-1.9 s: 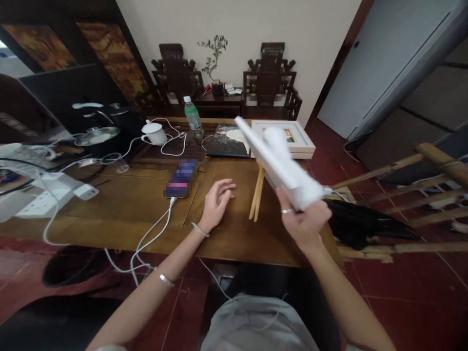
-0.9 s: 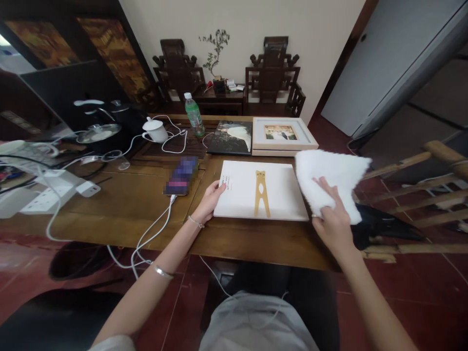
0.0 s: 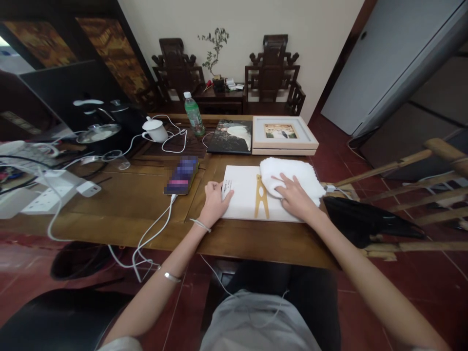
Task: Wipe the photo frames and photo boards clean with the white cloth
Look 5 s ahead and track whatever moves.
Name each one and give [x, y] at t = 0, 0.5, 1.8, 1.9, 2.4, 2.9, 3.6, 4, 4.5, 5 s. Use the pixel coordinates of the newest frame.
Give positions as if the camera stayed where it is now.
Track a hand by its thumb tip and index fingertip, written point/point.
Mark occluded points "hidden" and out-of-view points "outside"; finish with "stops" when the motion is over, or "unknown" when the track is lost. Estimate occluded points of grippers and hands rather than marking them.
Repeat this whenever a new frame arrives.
white cloth: [291, 180] [302, 217] [289, 174] [288, 172] [301, 214] [274, 178] [267, 174] [269, 219] [257, 176] [270, 194]
left hand: [231, 191]/[227, 184] [233, 192]/[232, 178] [240, 202]/[242, 185] [240, 201]/[242, 184] [240, 200]/[240, 185] [233, 193]/[241, 185] [232, 194]/[240, 183] [233, 194]/[240, 183] [228, 185]/[231, 173] [236, 192]/[239, 181]
right hand: [288, 197]/[273, 193] [304, 244]/[287, 246] [270, 184]/[268, 181] [270, 180]/[267, 176] [289, 237]/[283, 235] [264, 196]/[252, 190] [255, 186]/[245, 181] [247, 244]/[246, 242] [241, 192]/[236, 187] [257, 206]/[248, 204]

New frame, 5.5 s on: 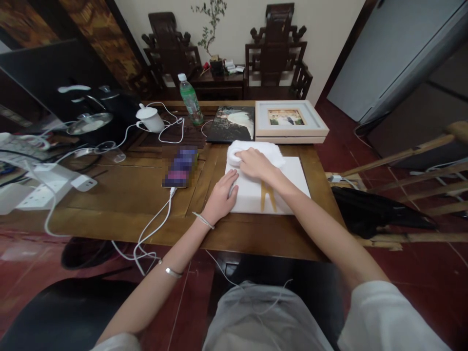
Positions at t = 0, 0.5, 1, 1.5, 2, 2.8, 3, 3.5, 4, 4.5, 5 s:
white cloth: [255, 156] [312, 189] [298, 165] [305, 204] [292, 161] [278, 163] [275, 163] [275, 193] [274, 178] [271, 175] [272, 200]
right hand: [244, 161]/[238, 161] [310, 209]/[295, 207] [293, 180]/[282, 180] [302, 231]/[287, 230] [282, 174]/[270, 167] [269, 177]/[255, 172] [263, 181]/[253, 176] [260, 211]/[249, 208] [255, 198]/[248, 195] [261, 193]/[248, 188] [249, 222]/[245, 220]

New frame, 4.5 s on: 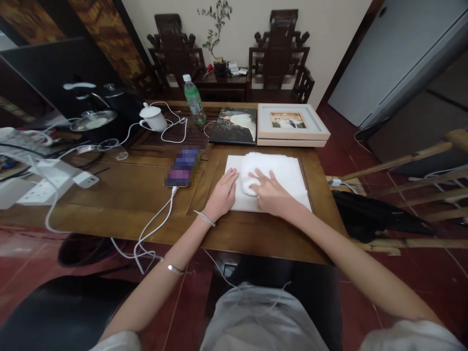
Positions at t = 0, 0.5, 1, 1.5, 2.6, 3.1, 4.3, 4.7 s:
white cloth: [273, 176] [273, 201] [271, 167] [274, 197] [308, 188] [299, 169] [298, 166] [309, 209]
right hand: [262, 194]/[249, 189] [250, 223]/[246, 220] [254, 181]/[246, 173] [260, 215]/[252, 218] [301, 210]/[288, 209] [288, 187]/[281, 185] [287, 185]/[279, 181] [305, 240]/[295, 242]

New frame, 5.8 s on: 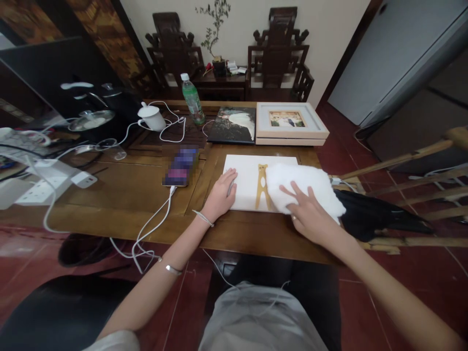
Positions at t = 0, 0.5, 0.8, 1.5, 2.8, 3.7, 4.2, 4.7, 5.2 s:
white cloth: [303, 191] [298, 176] [306, 206] [301, 184] [302, 182] [302, 171] [302, 177] stops
right hand: [298, 215]/[286, 214] [289, 199]/[279, 196] [308, 236]/[295, 240] [291, 206]/[280, 203] [297, 203]/[286, 203] [295, 189]/[284, 184] [292, 200]/[283, 196] [293, 198]/[283, 196] [290, 200]/[280, 195]

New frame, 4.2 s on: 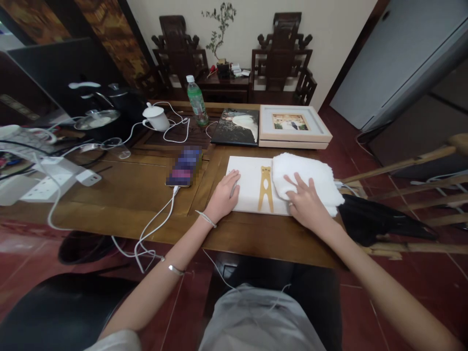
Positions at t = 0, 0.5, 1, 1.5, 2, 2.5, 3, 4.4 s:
white cloth: [306, 180] [303, 179] [304, 180] [302, 178] [302, 174] [302, 175] [307, 203] [305, 189]
right hand: [295, 203]/[285, 199] [296, 200]/[286, 198] [293, 203]/[283, 198] [295, 200]/[285, 198] [294, 196]/[285, 193] [294, 198]/[284, 194] [303, 228]/[292, 230] [298, 212]/[286, 211]

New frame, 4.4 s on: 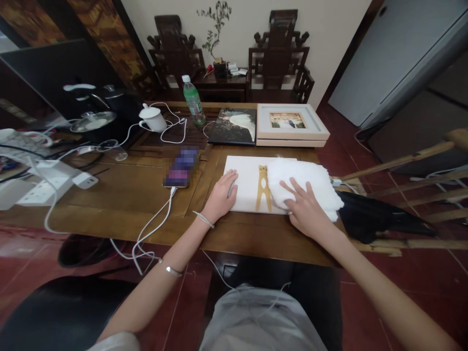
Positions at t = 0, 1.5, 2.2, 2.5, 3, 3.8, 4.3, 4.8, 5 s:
white cloth: [303, 187] [298, 167] [285, 190] [278, 159] [276, 210] [273, 210] [269, 162] [271, 195] [273, 171]
left hand: [236, 186]/[241, 176] [236, 186]/[241, 175] [237, 186]/[240, 176] [236, 186]/[241, 176] [235, 186]/[241, 176] [234, 185]/[242, 174] [235, 182]/[241, 171] [233, 178]/[237, 167] [238, 184]/[242, 173]
right hand: [296, 211]/[285, 210] [292, 186]/[281, 182] [279, 213]/[266, 211] [268, 175]/[257, 169] [258, 235]/[251, 233] [250, 233]/[248, 232] [252, 177]/[246, 171] [265, 213]/[256, 220] [264, 185]/[255, 185]

